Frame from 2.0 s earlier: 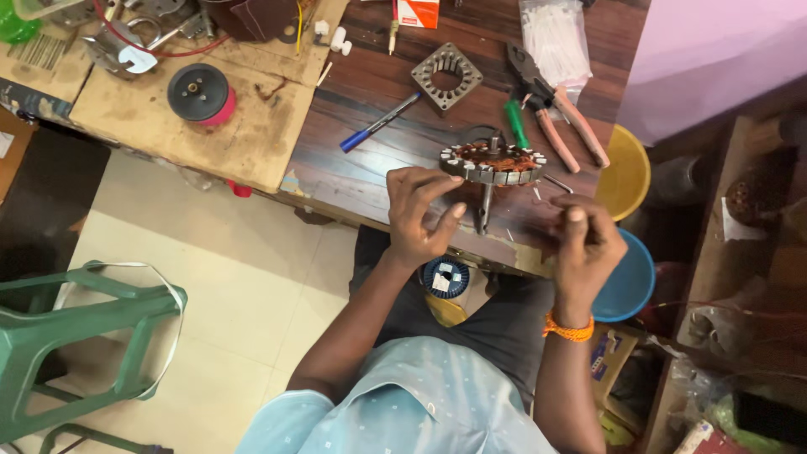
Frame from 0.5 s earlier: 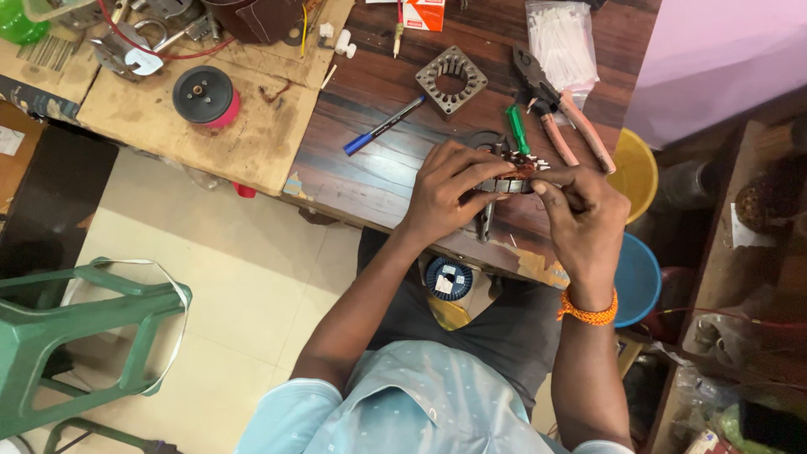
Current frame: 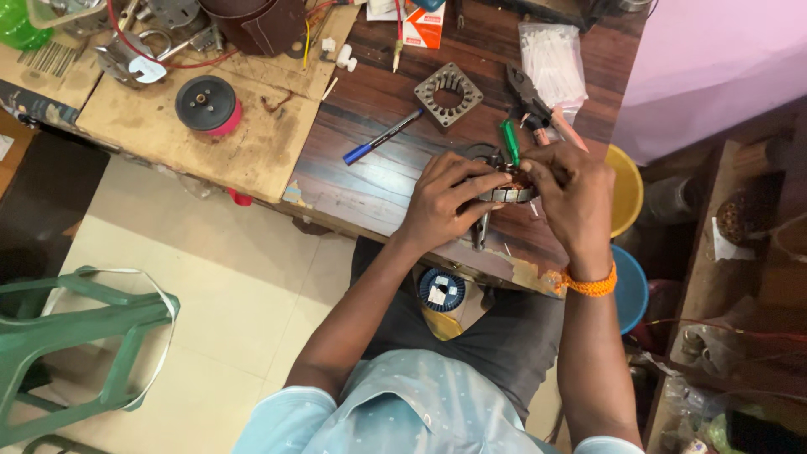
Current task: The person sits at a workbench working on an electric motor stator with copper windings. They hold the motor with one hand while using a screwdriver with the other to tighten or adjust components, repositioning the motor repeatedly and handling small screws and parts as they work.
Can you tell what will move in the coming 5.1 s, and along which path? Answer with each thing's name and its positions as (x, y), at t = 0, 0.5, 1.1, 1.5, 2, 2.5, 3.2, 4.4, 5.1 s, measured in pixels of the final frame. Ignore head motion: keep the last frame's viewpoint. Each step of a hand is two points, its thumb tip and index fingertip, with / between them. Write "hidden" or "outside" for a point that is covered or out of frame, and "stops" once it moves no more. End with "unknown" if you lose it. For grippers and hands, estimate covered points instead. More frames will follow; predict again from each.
copper-wound motor stator with shaft: (494, 182) (496, 184) (482, 181) (468, 178) (473, 182) (470, 181) (480, 180) stops
left hand: (499, 209)/(506, 176) (512, 172)/(513, 160) (478, 172)/(487, 168) (472, 212)/(484, 166) (480, 206)/(484, 174) (492, 201)/(479, 171) (506, 172)/(508, 161) (484, 206)/(487, 175) (486, 175)/(492, 164)
right hand: (527, 162)/(527, 157) (527, 162)/(538, 166) (481, 215)/(489, 210) (471, 232)/(477, 231) (529, 203)/(538, 203) (508, 170)/(511, 163) (517, 150)/(530, 150) (521, 203)/(526, 202) (497, 182)/(507, 179)

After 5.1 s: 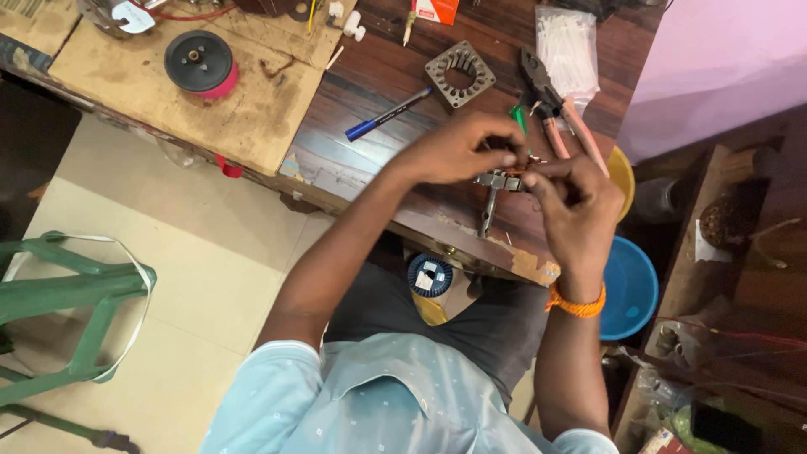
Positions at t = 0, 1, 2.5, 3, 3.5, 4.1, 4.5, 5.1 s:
left hand: (516, 165)/(523, 154) (514, 200)/(513, 169) (502, 169)/(507, 161) (521, 200)/(521, 168) (523, 200)/(518, 165) (525, 157)/(527, 147) (501, 162)/(506, 156) (511, 198)/(515, 162)
right hand: (528, 174)/(539, 171) (546, 178)/(552, 179) (500, 211)/(506, 213) (551, 204)/(556, 203) (540, 159)/(543, 154) (532, 151)/(542, 147) (508, 185)/(520, 182) (543, 213)/(552, 218)

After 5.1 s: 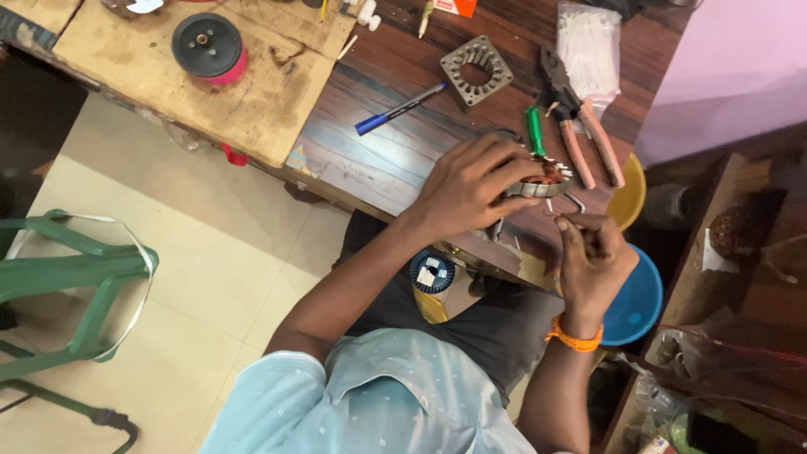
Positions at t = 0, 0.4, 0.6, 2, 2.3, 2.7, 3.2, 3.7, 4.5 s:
left hand: (531, 205)/(538, 169) (532, 201)/(538, 170) (539, 204)/(539, 167) (522, 202)/(530, 170) (523, 201)/(531, 171) (545, 166)/(540, 124) (515, 172)/(520, 162) (527, 208)/(524, 166) (544, 160)/(526, 148)
right hand: (561, 220)/(570, 224) (561, 168)/(571, 171) (556, 159)/(563, 160) (564, 211)/(570, 209) (560, 166)/(566, 162) (549, 134)/(557, 132) (521, 200)/(534, 197) (553, 219)/(564, 223) (547, 151)/(555, 147)

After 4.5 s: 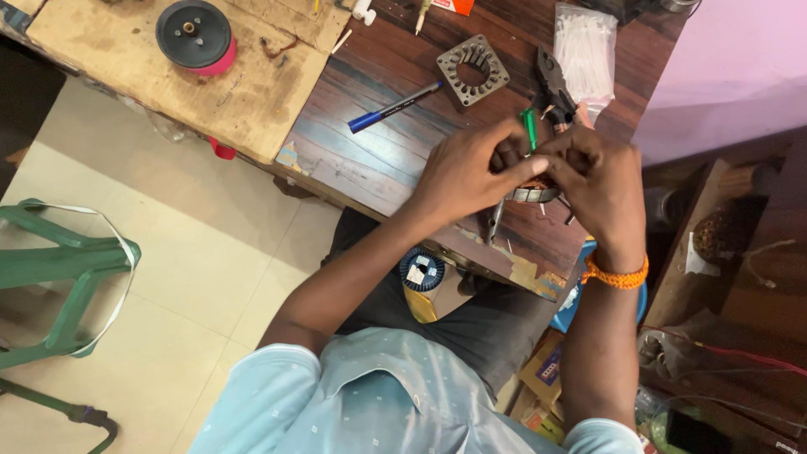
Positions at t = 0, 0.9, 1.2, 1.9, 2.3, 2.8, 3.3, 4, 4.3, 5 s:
left hand: (542, 166)/(524, 153) (515, 189)/(523, 170) (529, 214)/(533, 174) (521, 205)/(534, 171) (538, 172)/(540, 142) (518, 184)/(526, 174) (513, 183)/(523, 174) (546, 214)/(545, 177) (523, 212)/(533, 177) (518, 207)/(527, 176)
right hand: (544, 156)/(552, 152) (503, 218)/(513, 218) (538, 224)/(546, 227) (556, 170)/(562, 166) (547, 152)/(558, 147) (525, 202)/(540, 201) (516, 208)/(524, 215) (566, 221)/(571, 217) (551, 222)/(555, 221) (554, 185)/(559, 183)

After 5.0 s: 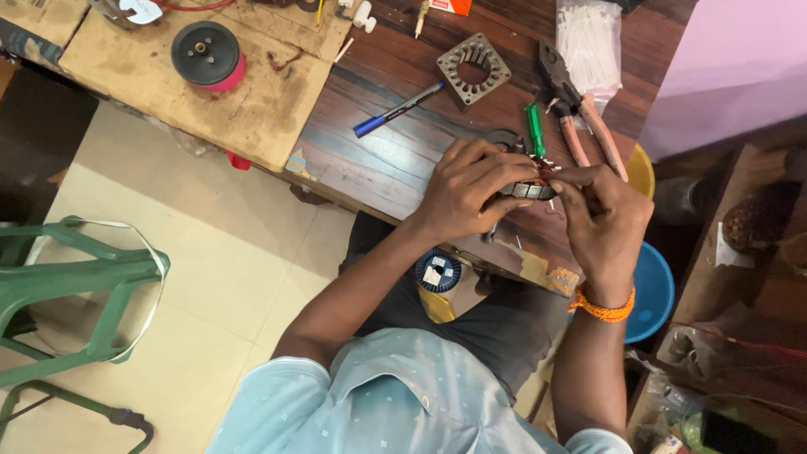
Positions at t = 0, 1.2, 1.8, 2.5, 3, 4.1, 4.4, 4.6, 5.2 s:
left hand: (523, 203)/(530, 171) (510, 174)/(521, 166) (515, 181)/(527, 164) (519, 203)/(532, 171) (525, 203)/(532, 168) (518, 174)/(527, 166) (519, 174)/(528, 167) (522, 184)/(535, 164) (525, 205)/(539, 175)
right hand: (559, 179)/(564, 177) (512, 206)/(524, 206) (507, 220)/(516, 225) (555, 193)/(562, 195) (557, 184)/(567, 185) (523, 189)/(541, 187) (513, 204)/(530, 215) (525, 211)/(534, 221) (564, 197)/(569, 200)

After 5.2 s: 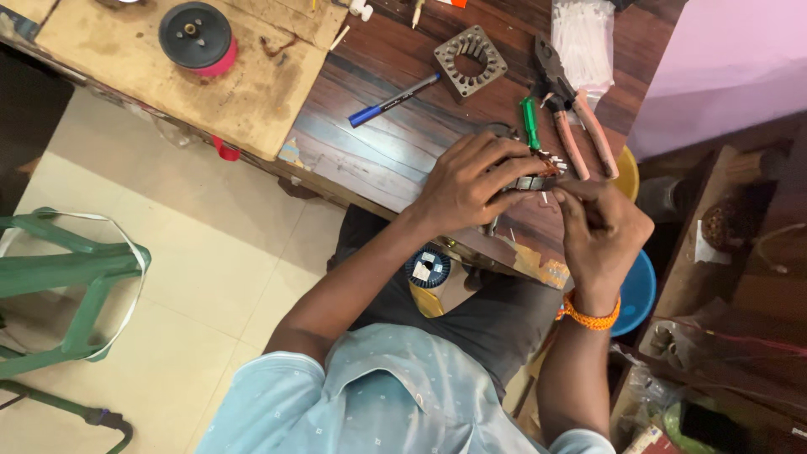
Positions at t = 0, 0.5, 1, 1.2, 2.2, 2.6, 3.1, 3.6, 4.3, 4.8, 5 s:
left hand: (525, 197)/(540, 165) (528, 193)/(533, 161) (529, 196)/(532, 162) (535, 162)/(524, 112) (527, 166)/(533, 155) (526, 196)/(533, 159) (522, 194)/(529, 161) (525, 195)/(530, 160) (531, 179)/(525, 154) (523, 162)/(531, 152) (519, 165)/(527, 156)
right hand: (563, 189)/(568, 191) (557, 172)/(565, 173) (555, 143)/(558, 136) (542, 130)/(555, 126) (512, 206)/(520, 216) (555, 214)/(563, 215) (562, 161)/(566, 154) (551, 147)/(554, 136) (540, 131)/(543, 119) (526, 179)/(538, 176) (514, 195)/(526, 196)

